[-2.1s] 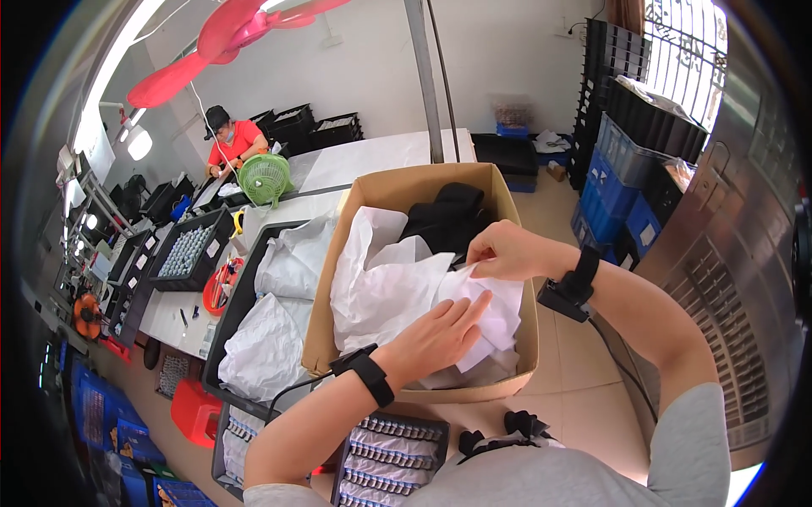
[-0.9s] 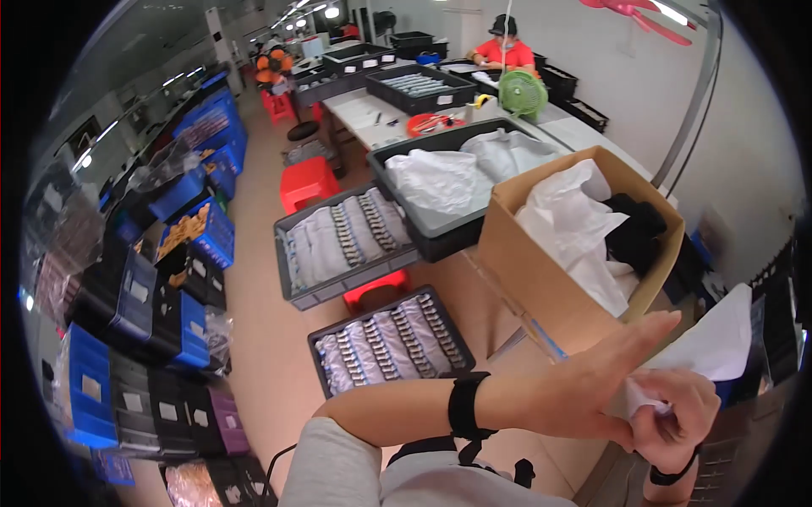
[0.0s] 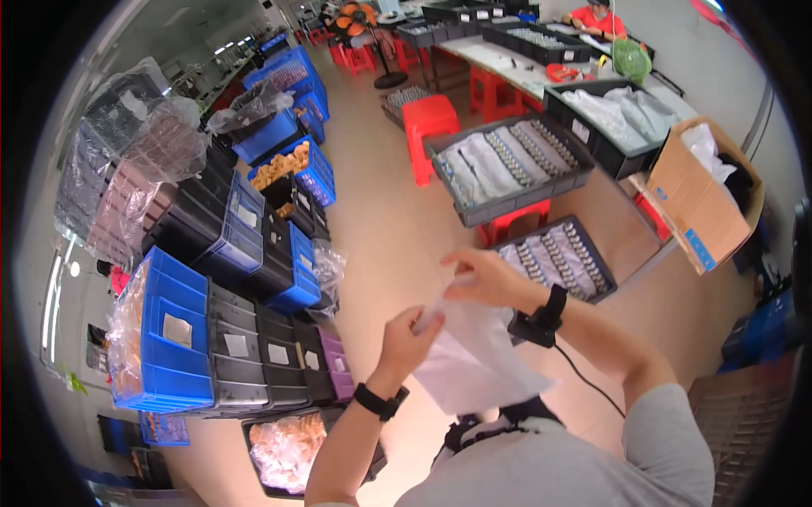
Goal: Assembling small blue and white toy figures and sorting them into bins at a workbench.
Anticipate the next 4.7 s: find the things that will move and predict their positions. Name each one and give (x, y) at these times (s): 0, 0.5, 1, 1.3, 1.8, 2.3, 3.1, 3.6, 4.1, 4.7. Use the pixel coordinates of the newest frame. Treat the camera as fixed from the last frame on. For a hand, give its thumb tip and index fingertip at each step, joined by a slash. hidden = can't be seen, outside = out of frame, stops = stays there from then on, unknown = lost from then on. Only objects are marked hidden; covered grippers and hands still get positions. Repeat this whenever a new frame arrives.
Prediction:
white liner sheet: (472, 355) (371, 231) (387, 167) (423, 170) (458, 176) (457, 180) (462, 178) (455, 179) stops
left hand: (438, 317)/(430, 315) (356, 196)/(352, 208) (365, 128)/(361, 136) (398, 145)/(395, 152) (439, 149)/(440, 145) (413, 168)/(434, 176) (436, 173)/(457, 172) (434, 171)/(458, 167) (435, 168)/(457, 161) (420, 166)/(431, 171)
right hand: (452, 297)/(449, 263) (402, 265)/(409, 253) (431, 207)/(434, 211) (473, 190)/(479, 197) (491, 212)/(493, 213) (496, 208)/(500, 204) (462, 188)/(469, 181) (454, 186)/(473, 188) (469, 200)/(492, 200) (447, 204)/(451, 205)

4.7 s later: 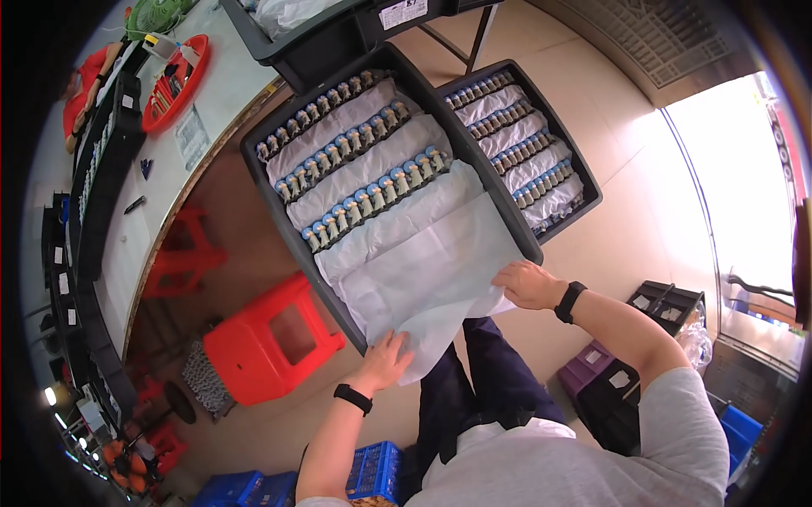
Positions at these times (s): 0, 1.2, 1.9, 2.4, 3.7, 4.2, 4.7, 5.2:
white liner sheet: (431, 285) (426, 274) (414, 259) hidden hidden hidden hidden hidden
left hand: (409, 356)/(403, 334) (418, 340)/(405, 331) (388, 324)/(381, 322) (567, 229)/(555, 220) (785, 257)/(785, 255) (792, 255)/(793, 252) (796, 288)/(797, 285) (796, 291)/(798, 288)
right hand: (505, 291)/(499, 283) (485, 301)/(488, 289) (533, 292)/(533, 280) (691, 336)/(674, 336) (772, 326)/(771, 329) (783, 303)/(782, 304) (779, 313)/(778, 314) (764, 330)/(764, 331)

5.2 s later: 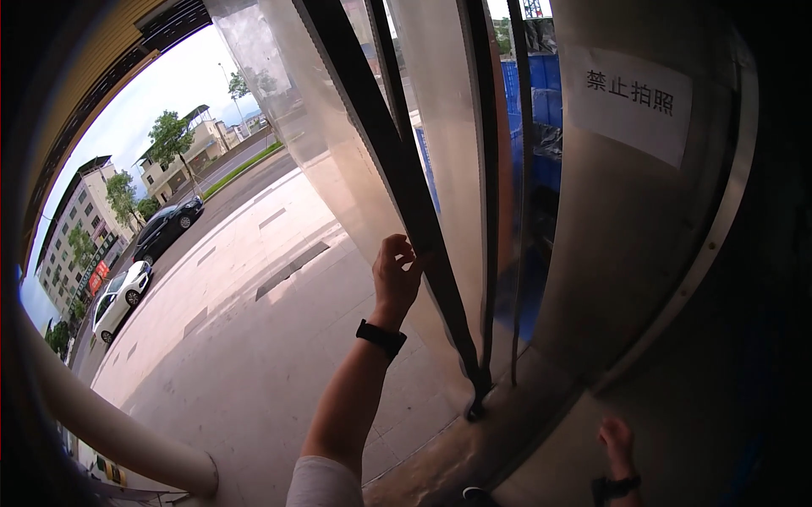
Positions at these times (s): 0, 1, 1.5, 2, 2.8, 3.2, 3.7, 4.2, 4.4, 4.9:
clear black-edged curtain panel: (368, 203) (312, 248) (162, 387) (90, 410) (83, 378) (74, 406) hidden hidden hidden hidden
clear black-edged curtain panel: hidden hidden hidden hidden hidden hidden (77, 426) (84, 443) (84, 446) (79, 441)
left hand: (428, 256)/(408, 241) (311, 322)/(309, 313) (185, 434)/(181, 425) (115, 450)/(112, 444) (139, 446)/(138, 441) (114, 468)/(113, 465) unknown
right hand: (601, 429)/(603, 423) (486, 389)/(489, 373) (274, 378)/(303, 351) (195, 401)/(207, 380) (193, 408)/(198, 401) (149, 442)/(147, 432) (134, 489)/(126, 480) (127, 494)/(120, 476) (123, 482)/(120, 476) (117, 453)/(115, 449)

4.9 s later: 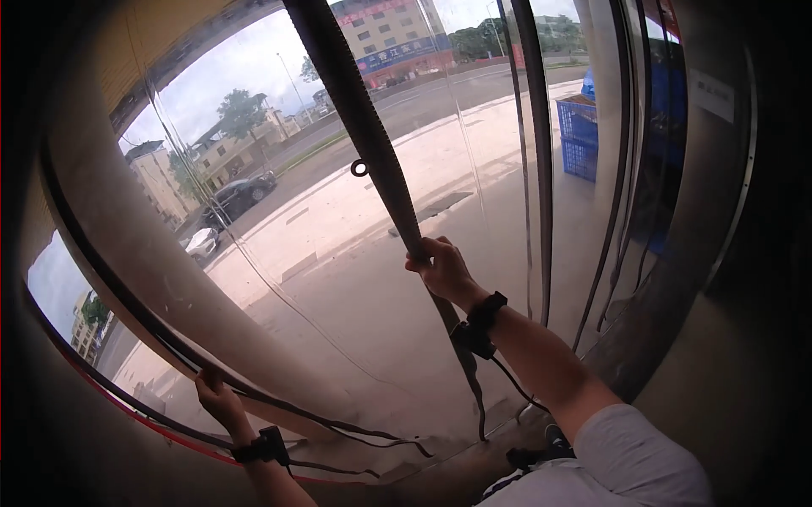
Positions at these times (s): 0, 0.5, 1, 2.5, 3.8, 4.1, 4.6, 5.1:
clear black-edged curtain panel: (254, 266) (290, 249) (290, 249) (290, 249) (290, 249) (290, 249) (290, 249) hidden
clear black-edged curtain panel: (480, 203) (480, 203) (488, 141) (578, 113) stops
clear black-edged curtain panel: hidden (566, 188) (562, 153) (582, 125) (598, 94) stops
clear black-edged curtain panel: hidden hidden hidden (624, 121) (624, 121) (615, 107) (607, 112) (574, 62)
clear black-edged curtain panel: hidden hidden hidden (646, 108) (653, 115) (641, 102) (629, 107) (637, 72)
left hand: (209, 374)/(207, 369) (404, 371)/(390, 361) (552, 230)/(546, 218) (581, 194)/(576, 196) (663, 159)/(656, 145) (662, 150)/(655, 139) (651, 148)/(650, 142) (642, 158)/(642, 158)
right hand: (407, 267)/(409, 257) (570, 216)/(582, 202) (539, 196)/(537, 195) (643, 135)/(651, 126) (662, 146)/(660, 139) (661, 152)/(657, 145) (655, 144)/(652, 141) (670, 136)/(666, 130)

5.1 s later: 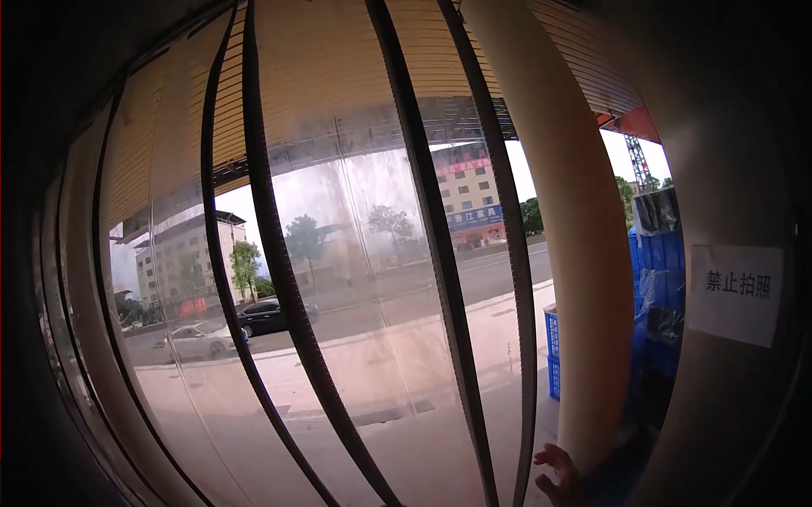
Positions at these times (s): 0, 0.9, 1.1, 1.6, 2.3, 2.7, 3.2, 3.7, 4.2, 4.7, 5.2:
clear black-edged curtain panel: (378, 317) (373, 303) (379, 305) (415, 347) (494, 389) (483, 381) hidden hidden hidden hidden hidden
clear black-edged curtain panel: (518, 317) (604, 291) (642, 293) (654, 326) hidden hidden hidden hidden hidden hidden hidden
left hand: outside (347, 493)/(354, 490) (346, 489)/(352, 486) (360, 485)/(368, 485) outside unknown
right hand: (540, 471)/(548, 451) (657, 360)/(649, 372) (694, 341)/(691, 350) (550, 456)/(563, 430) (585, 456)/(587, 437) outside outside unknown

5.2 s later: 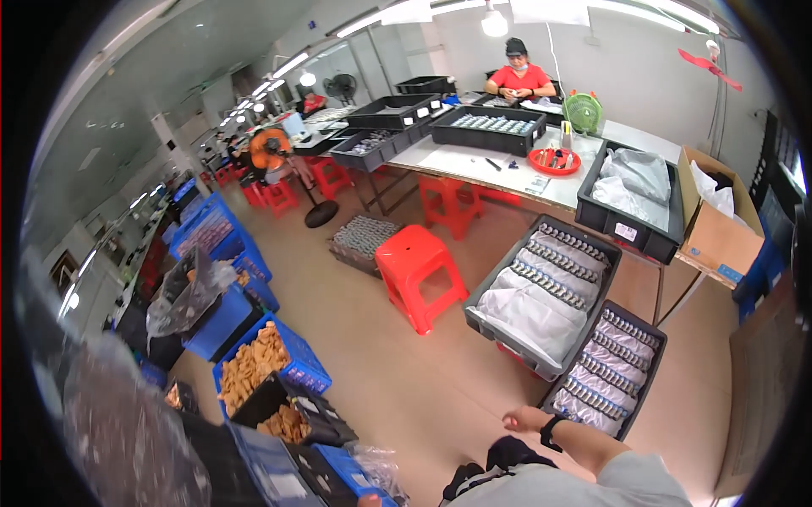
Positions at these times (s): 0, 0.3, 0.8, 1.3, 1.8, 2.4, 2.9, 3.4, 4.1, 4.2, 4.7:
bunch of blue and white toy figures: hidden hidden hidden hidden hidden (505, 144) (502, 147) (483, 147) stops
blue and white toy figure: hidden hidden hidden hidden hidden hidden hidden (505, 137) (505, 137) (505, 137) (512, 158)
left hand: (381, 503)/(379, 501) (374, 403)/(373, 403) (377, 333)/(377, 337) (400, 210)/(399, 222) (442, 134)/(441, 134) (485, 140)/(493, 136) (489, 152)/(500, 143) (489, 151)/(499, 144) (497, 148)/(508, 137) stops
right hand: (507, 428)/(506, 424) (489, 395)/(493, 405) (439, 253)/(444, 253) (505, 167)/(508, 161) (530, 128)/(530, 125) (503, 152)/(500, 142) (503, 150)/(502, 144) (485, 149)/(484, 145) (505, 127)/(506, 126) (510, 130)/(511, 129) (514, 153)/(512, 153)

